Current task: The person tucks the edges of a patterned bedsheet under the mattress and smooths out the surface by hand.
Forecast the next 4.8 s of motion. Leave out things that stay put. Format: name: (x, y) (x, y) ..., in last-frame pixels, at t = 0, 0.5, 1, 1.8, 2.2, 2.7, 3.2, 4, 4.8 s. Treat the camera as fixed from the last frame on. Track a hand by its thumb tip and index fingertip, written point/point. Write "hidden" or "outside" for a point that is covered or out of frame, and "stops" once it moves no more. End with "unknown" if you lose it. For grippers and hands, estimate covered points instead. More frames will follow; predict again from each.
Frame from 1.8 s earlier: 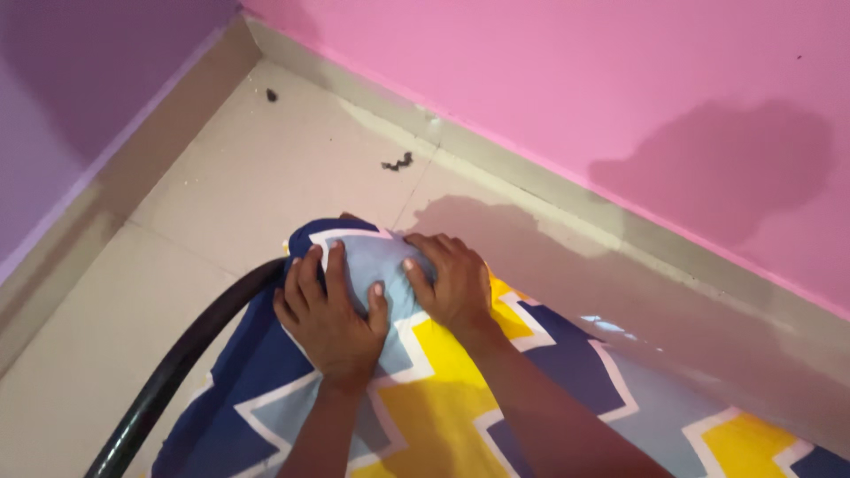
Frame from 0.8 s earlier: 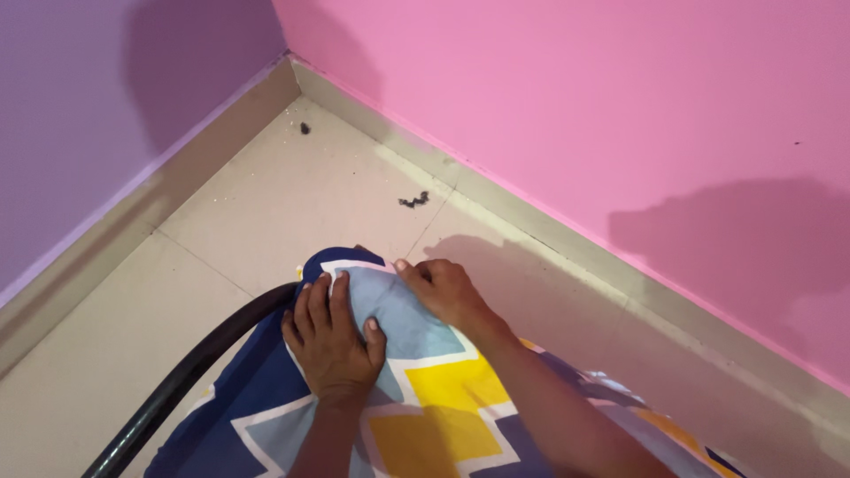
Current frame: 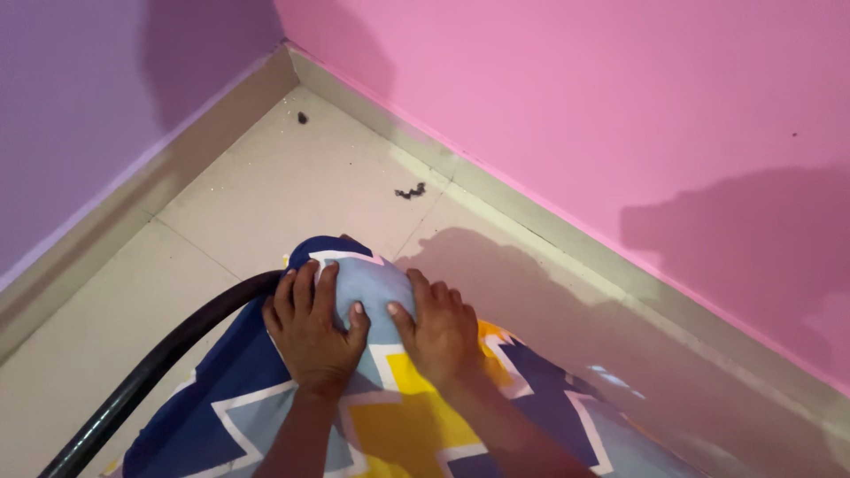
zigzag patterned bedsheet: (392, 392) (391, 386) (385, 386) (394, 378) (385, 380) (387, 374) (401, 376) (401, 390) (438, 404)
left hand: (358, 302)/(333, 266) (363, 271)/(339, 260) (362, 237)/(324, 251) (356, 238)/(349, 260) (354, 241)/(303, 257) (356, 222)/(353, 251) (403, 286)/(377, 244) (396, 300)/(380, 255) (400, 298)/(385, 258)
right hand: (388, 306)/(411, 275) (412, 283)/(416, 274) (414, 283)/(415, 274) (418, 282)/(419, 275) (416, 280)/(420, 275) (416, 280)/(420, 276) (416, 282)/(420, 276) (406, 343)/(439, 294) (500, 347)/(512, 342)

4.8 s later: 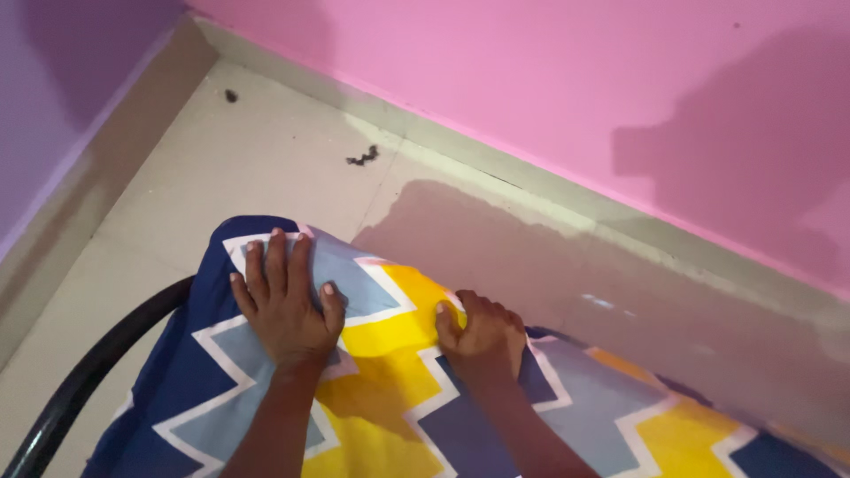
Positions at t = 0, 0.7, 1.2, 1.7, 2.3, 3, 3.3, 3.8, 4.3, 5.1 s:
zigzag patterned bedsheet: (385, 378) (403, 398) (413, 402) (409, 402) (421, 390) (423, 384) (414, 383) (410, 384) (411, 378) (399, 395)
left hand: (326, 280)/(305, 240) (320, 272)/(297, 230) (393, 314)/(385, 275) (386, 313)/(382, 271) (388, 313)/(380, 271) (386, 310)/(380, 267) (384, 310)/(377, 269) (384, 311)/(377, 268) (387, 309)/(379, 268) (384, 296)/(380, 266)
right hand: (445, 309)/(459, 301) (443, 297)/(452, 293) (452, 306)/(461, 293) (425, 384)/(455, 323) (488, 289)/(483, 296) (454, 278)/(442, 303) (428, 287)/(425, 295) (433, 263)/(418, 281) (404, 256)/(424, 278) (378, 297)/(399, 283)

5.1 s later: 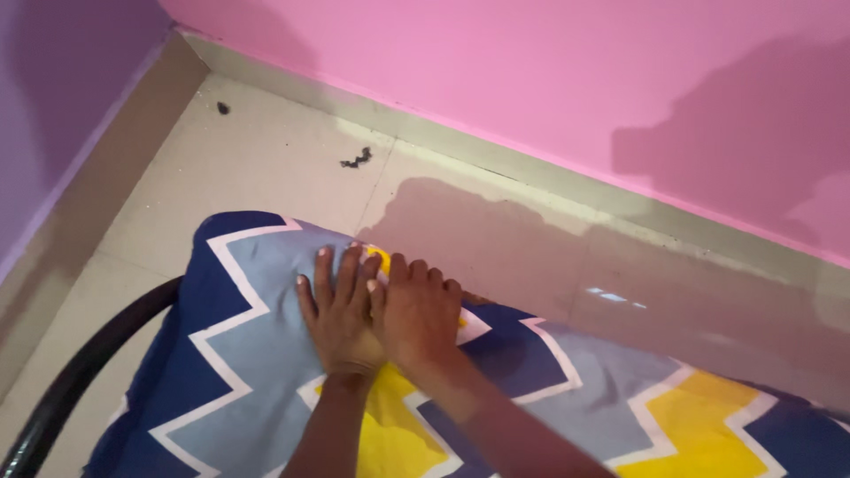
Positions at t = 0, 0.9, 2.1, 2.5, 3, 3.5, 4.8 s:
zigzag patterned bedsheet: (398, 385) (420, 379) (456, 417) (465, 406) (474, 401) (473, 399) (488, 405)
left hand: (379, 285)/(374, 257) (386, 300)/(376, 261) (443, 328)/(423, 289) stops
right hand: (372, 287)/(393, 272) (452, 316)/(469, 303) (502, 325)/(513, 312) (480, 320)/(477, 325) (495, 281)/(481, 292) (468, 295)/(453, 283) (557, 331)/(531, 326)

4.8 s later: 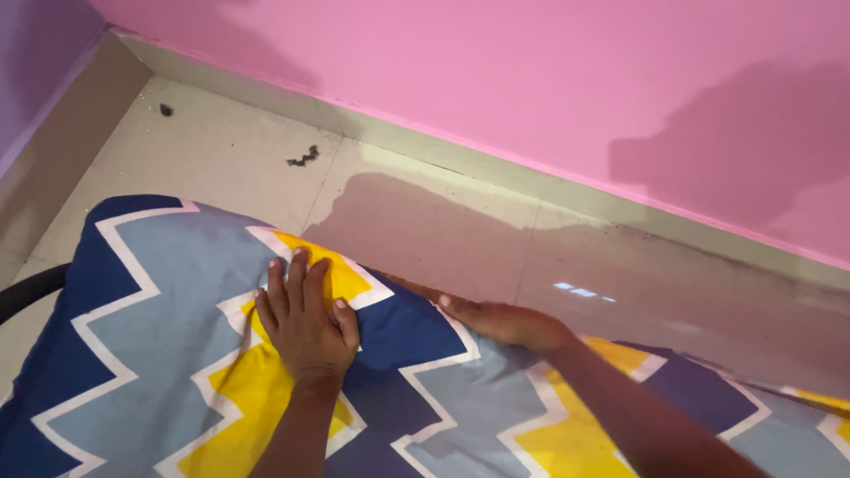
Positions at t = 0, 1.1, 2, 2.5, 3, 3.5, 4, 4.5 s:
zigzag patterned bedsheet: (379, 372) (366, 380) (413, 382) (428, 392) (440, 408) (462, 435) (471, 424) (503, 417)
left hand: (340, 298)/(322, 262) (346, 297)/(326, 262) (348, 298)/(329, 259) (345, 298)/(327, 262) (350, 296)/(329, 264) (460, 339)/(455, 309) (452, 332)/(451, 299) (455, 333)/(452, 297)
right hand: (437, 295)/(427, 296) (369, 369)/(383, 313) (479, 335)/(501, 309) (484, 328)/(498, 309) (490, 329)/(505, 311) (490, 334)/(500, 316) (467, 404)/(494, 344) (581, 366)/(612, 333)

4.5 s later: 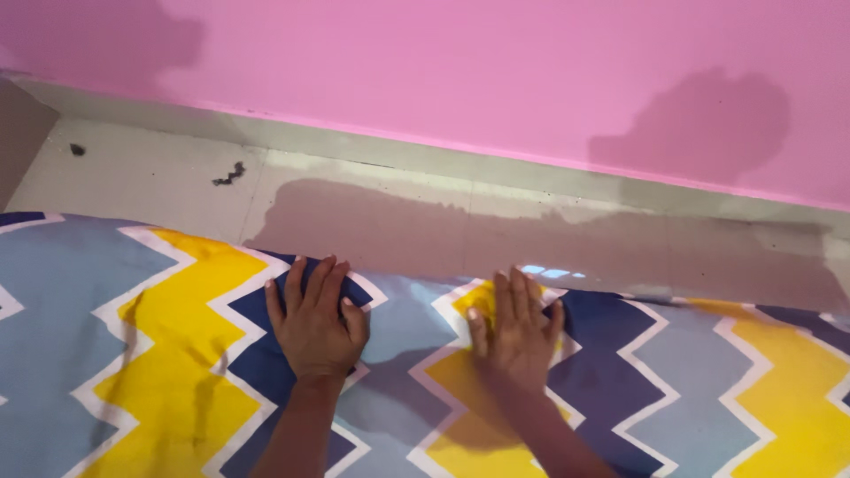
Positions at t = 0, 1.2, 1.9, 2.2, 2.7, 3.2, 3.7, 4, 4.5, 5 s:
zigzag patterned bedsheet: (405, 372) (378, 375) (410, 356) (406, 361) (409, 354) (418, 353) (424, 371) (428, 366) (423, 368) (435, 367)
left hand: (347, 298)/(342, 264) (347, 300)/(340, 264) (347, 296)/(340, 263) (345, 297)/(339, 264) (348, 295)/(340, 264) (346, 295)/(339, 262) (347, 298)/(342, 264) (347, 296)/(341, 262) (344, 294)/(336, 263) (365, 296)/(357, 264)
right hand: (477, 309)/(502, 272) (374, 316)/(389, 279) (397, 289)/(390, 269) (410, 278)/(433, 295) (423, 290)/(437, 274) (466, 330)/(488, 281) (476, 329)/(490, 287) (478, 321)/(491, 283) stops

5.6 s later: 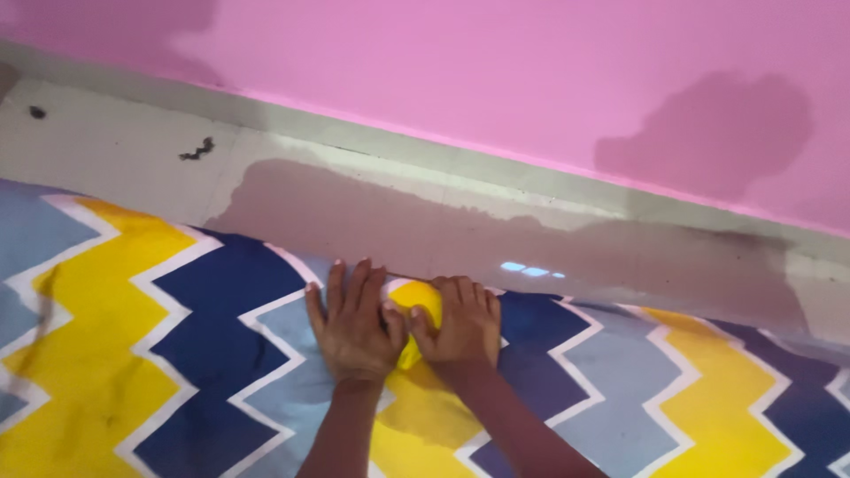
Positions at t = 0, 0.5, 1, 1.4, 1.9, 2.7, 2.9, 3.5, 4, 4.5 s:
zigzag patterned bedsheet: (405, 378) (419, 365) (418, 367) (427, 367) (427, 361) (433, 370) (434, 368) (451, 379) (463, 374) (461, 372)
right hand: (415, 306)/(434, 280) (410, 289)/(415, 284) (479, 301)/(480, 302) (520, 298)/(509, 298) (512, 264)/(518, 257) (477, 296)/(494, 318) (474, 287)/(473, 299) (476, 299)/(483, 315) (460, 283)/(479, 306) (435, 263)/(452, 296)

